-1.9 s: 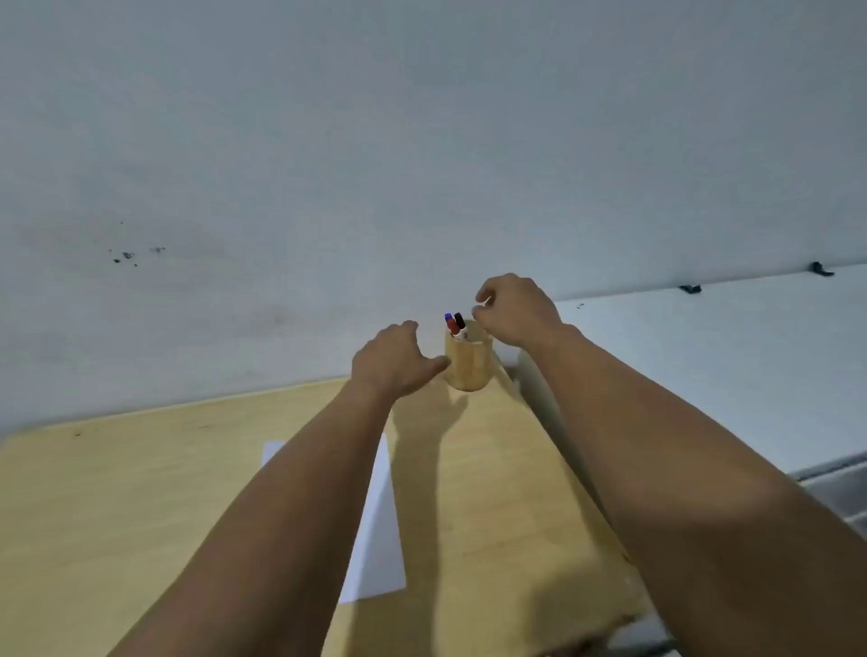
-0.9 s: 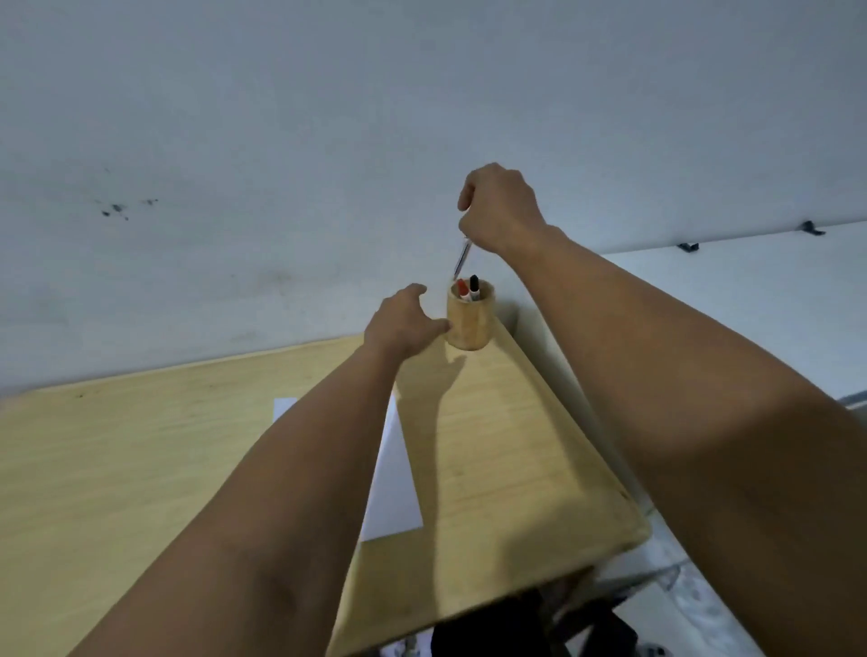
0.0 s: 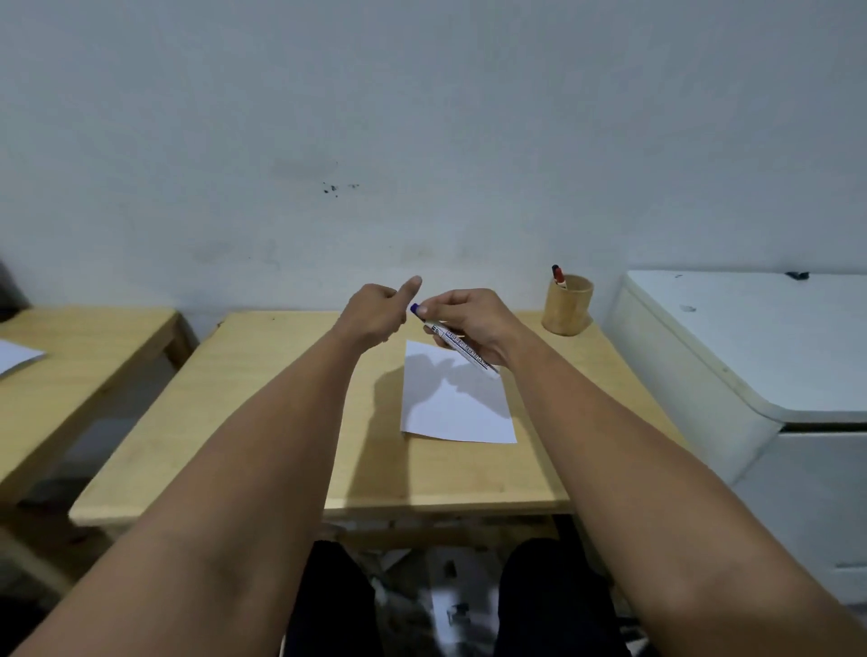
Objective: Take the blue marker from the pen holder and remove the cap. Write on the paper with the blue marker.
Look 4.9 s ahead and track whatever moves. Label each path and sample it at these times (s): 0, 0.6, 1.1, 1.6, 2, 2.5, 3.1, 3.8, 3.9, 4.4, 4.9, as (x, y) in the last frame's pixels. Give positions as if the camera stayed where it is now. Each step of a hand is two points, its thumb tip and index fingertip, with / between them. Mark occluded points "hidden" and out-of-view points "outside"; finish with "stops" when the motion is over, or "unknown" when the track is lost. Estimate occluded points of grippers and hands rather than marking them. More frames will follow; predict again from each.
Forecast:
blue marker with white barrel: (457, 343) (430, 320) (470, 314) (485, 301) (462, 336) (443, 327) (426, 334) (428, 336) (427, 337) (427, 334) (429, 323)
blue marker cap: (415, 309) (405, 303) (387, 327) (372, 346) stops
left hand: (415, 277)/(401, 322) (393, 277)/(389, 312) (383, 341)/(369, 346) (384, 339)/(372, 335) (402, 389)/(392, 389) (419, 409)/(402, 373) (413, 416)/(392, 366) (412, 424)/(379, 364) (413, 423)/(379, 365) (412, 424)/(379, 365) (383, 355)/(370, 338)
right hand: (420, 319)/(422, 318) (418, 312)/(420, 323) (467, 302)/(453, 292) (462, 301)/(460, 297) (442, 339)/(441, 332) (427, 323)/(419, 325) (407, 334)/(403, 341) (408, 340)/(411, 351) (407, 341)/(408, 352) (408, 342)/(413, 357) (400, 316)/(410, 333)

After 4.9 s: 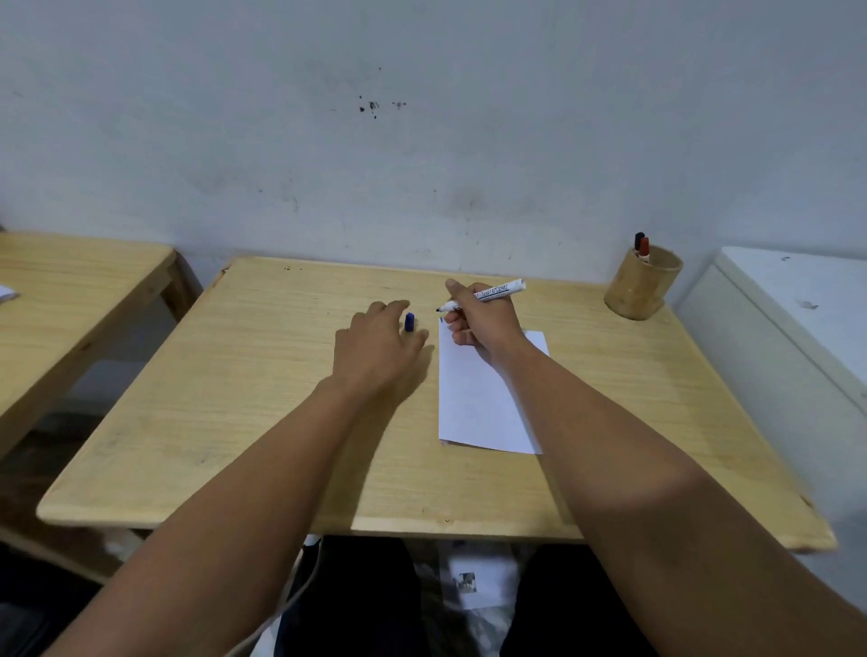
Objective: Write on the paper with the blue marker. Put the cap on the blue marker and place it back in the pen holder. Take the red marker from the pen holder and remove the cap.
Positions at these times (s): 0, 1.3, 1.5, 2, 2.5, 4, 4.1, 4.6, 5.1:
blue marker with white barrel: (484, 295) (530, 298) (594, 267) (661, 238) (650, 252) stops
blue marker cap: (409, 322) (520, 285) (588, 245) (676, 197) (651, 231) stops
red marker with white barrel: (645, 257) (645, 257) (645, 257) (645, 257) hidden (543, 276) (547, 274) (557, 253) (533, 271)
red marker cap: (645, 247) (645, 247) (645, 247) (645, 247) (645, 244) hidden hidden hidden (406, 328)
left hand: (426, 331)/(408, 306) (519, 272)/(525, 288) (594, 243)/(588, 242) (657, 287)/(619, 241) (660, 289)/(636, 266) (417, 302)/(396, 314) (418, 320)/(398, 322) (426, 317)/(416, 311) (451, 399)/(432, 382)
right hand: (447, 283)/(458, 305) (532, 312)/(534, 301) (597, 277)/(595, 265) (671, 221)/(675, 211) (644, 246)/(646, 251) (545, 251)/(538, 243) (549, 246)/(539, 238) (566, 256)/(551, 229) (516, 245)/(491, 260)

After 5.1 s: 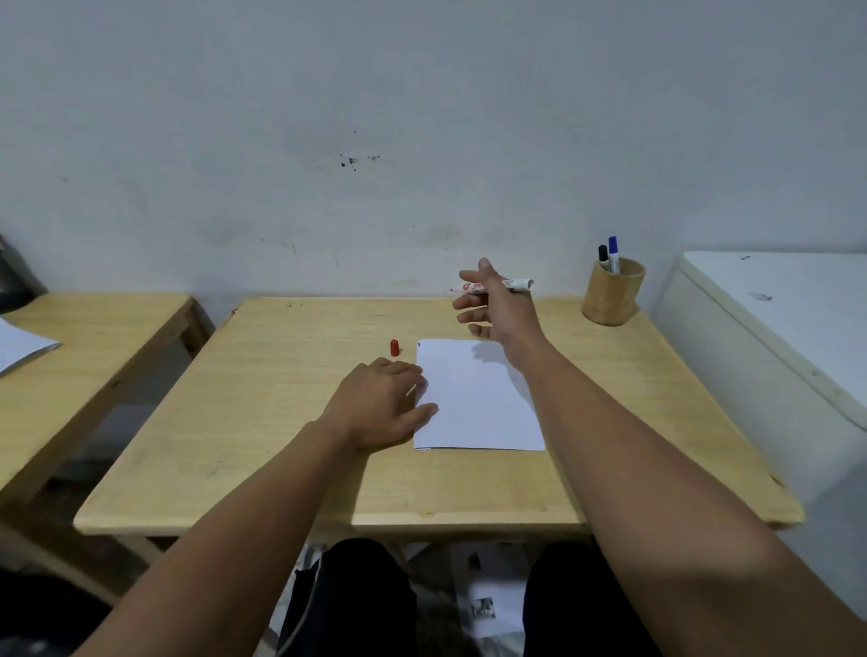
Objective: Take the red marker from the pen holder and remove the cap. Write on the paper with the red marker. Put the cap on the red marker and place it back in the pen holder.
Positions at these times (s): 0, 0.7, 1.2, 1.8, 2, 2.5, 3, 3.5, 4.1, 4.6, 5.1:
red marker with white barrel: (497, 286) (457, 325) (456, 324) (449, 323) (450, 322) (466, 298) (519, 264) (520, 293) (494, 322) (489, 315) (561, 273)
red marker cap: (394, 348) (394, 348) (394, 348) (394, 348) (394, 348) (394, 348) (409, 324) (427, 294) (434, 279) (461, 282) (544, 257)
left hand: (431, 405)/(417, 393) (435, 410)/(424, 378) (431, 429)/(397, 363) (432, 435)/(399, 362) (431, 435)/(398, 362) (399, 341)/(396, 318) (396, 339)/(397, 333) (425, 294)/(424, 291) (432, 270)/(431, 268) (457, 273)/(460, 273) (539, 245)/(549, 256)
right hand: (478, 265)/(459, 280) (433, 318)/(440, 339) (429, 324)/(437, 344) (426, 331)/(427, 345) (429, 334)/(434, 348) (433, 281)/(439, 314) (516, 282)/(493, 262) (489, 287)/(484, 284) (481, 315)/(474, 305) (483, 318)/(478, 295) (551, 287)/(551, 267)

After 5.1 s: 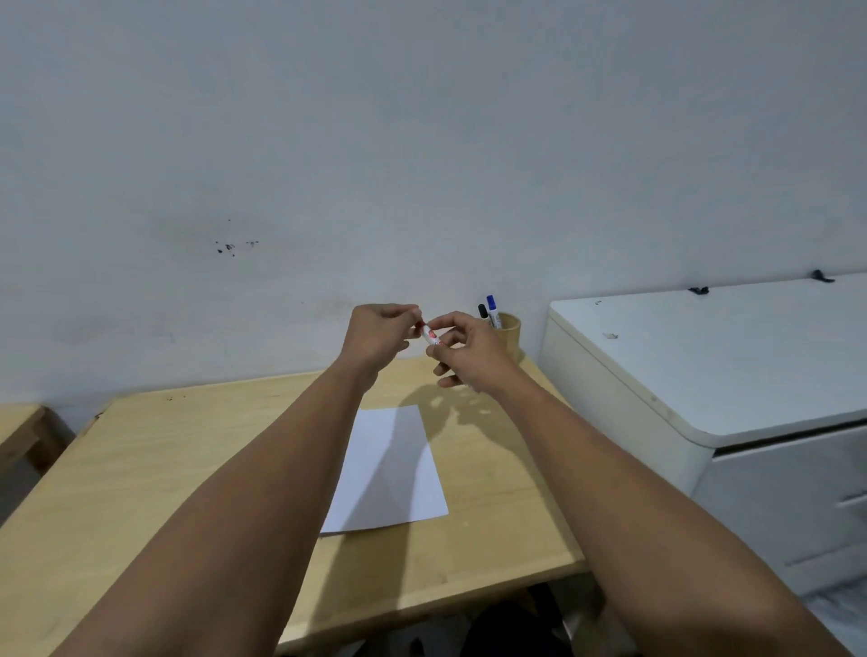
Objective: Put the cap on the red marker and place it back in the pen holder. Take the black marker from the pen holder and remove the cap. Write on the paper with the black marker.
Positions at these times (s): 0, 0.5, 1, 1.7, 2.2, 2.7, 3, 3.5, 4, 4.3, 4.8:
red marker with white barrel: (433, 340) (515, 294) hidden hidden (488, 320) stops
red marker cap: (420, 325) (522, 259) hidden hidden (484, 309) stops
black marker with white barrel: (488, 322) (488, 322) (487, 320) (439, 295) (331, 362) (415, 371) (403, 361) (409, 356) (358, 381) (352, 390) (356, 397)
black marker cap: (482, 310) (482, 310) (483, 311) (428, 283) (318, 356) hidden hidden hidden (282, 421) stops
left hand: (413, 315)/(424, 324) (498, 344)/(462, 313) (504, 341)/(484, 323) (403, 264)/(413, 311) (312, 325)/(291, 366) (303, 398)/(288, 418) (296, 404)/(283, 415) (315, 430)/(316, 412) (334, 503)/(315, 436) (333, 503)/(314, 437) (331, 499)/(302, 439)
right hand: (431, 351)/(429, 333) (514, 283)/(521, 273) (482, 313)/(490, 311) (441, 290)/(430, 288) (328, 357)/(319, 362) (408, 351)/(396, 346) (400, 344)/(384, 334) (386, 341)/(376, 352) (320, 374)/(329, 395) (320, 391)/(332, 409) (329, 402)/(336, 417)

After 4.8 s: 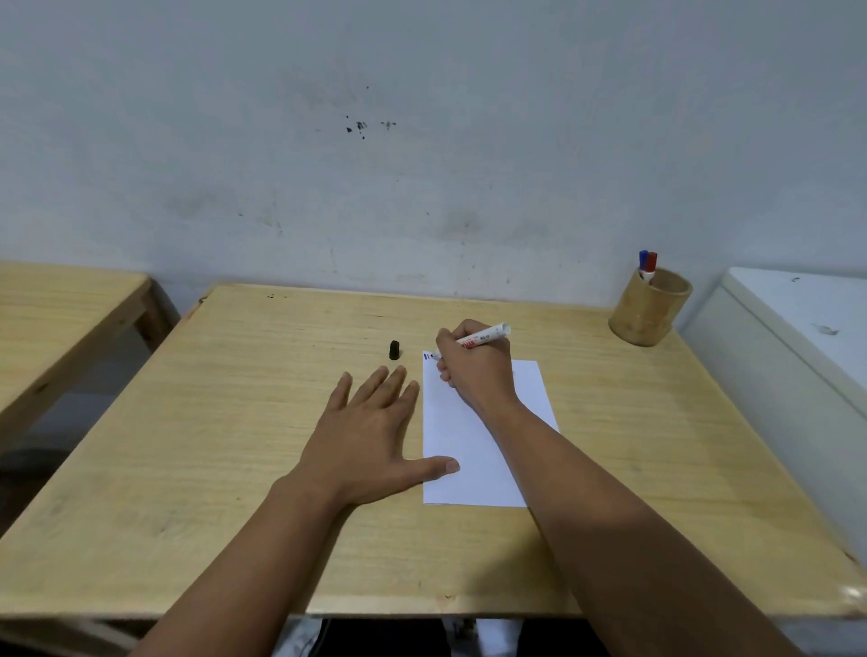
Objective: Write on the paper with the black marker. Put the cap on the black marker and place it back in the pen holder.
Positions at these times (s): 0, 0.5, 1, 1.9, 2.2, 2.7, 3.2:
black marker with white barrel: (477, 339) (467, 338) (480, 335) (494, 331) (508, 324) (568, 316) (723, 229)
black marker cap: (394, 350) (394, 350) (394, 350) (440, 297) (479, 296) (555, 294) (730, 197)
left hand: (453, 457)/(415, 375) (453, 457)/(415, 376) (428, 389)/(404, 358) (432, 292)/(435, 281) (466, 287)/(471, 279) (544, 288)/(554, 287) (635, 289)/(607, 252)
right hand: (445, 338)/(453, 357) (434, 342)/(440, 357) (437, 325)/(455, 348) (491, 340)/(493, 322) (505, 338)/(510, 317) (559, 324)/(569, 301) (716, 231)/(722, 222)

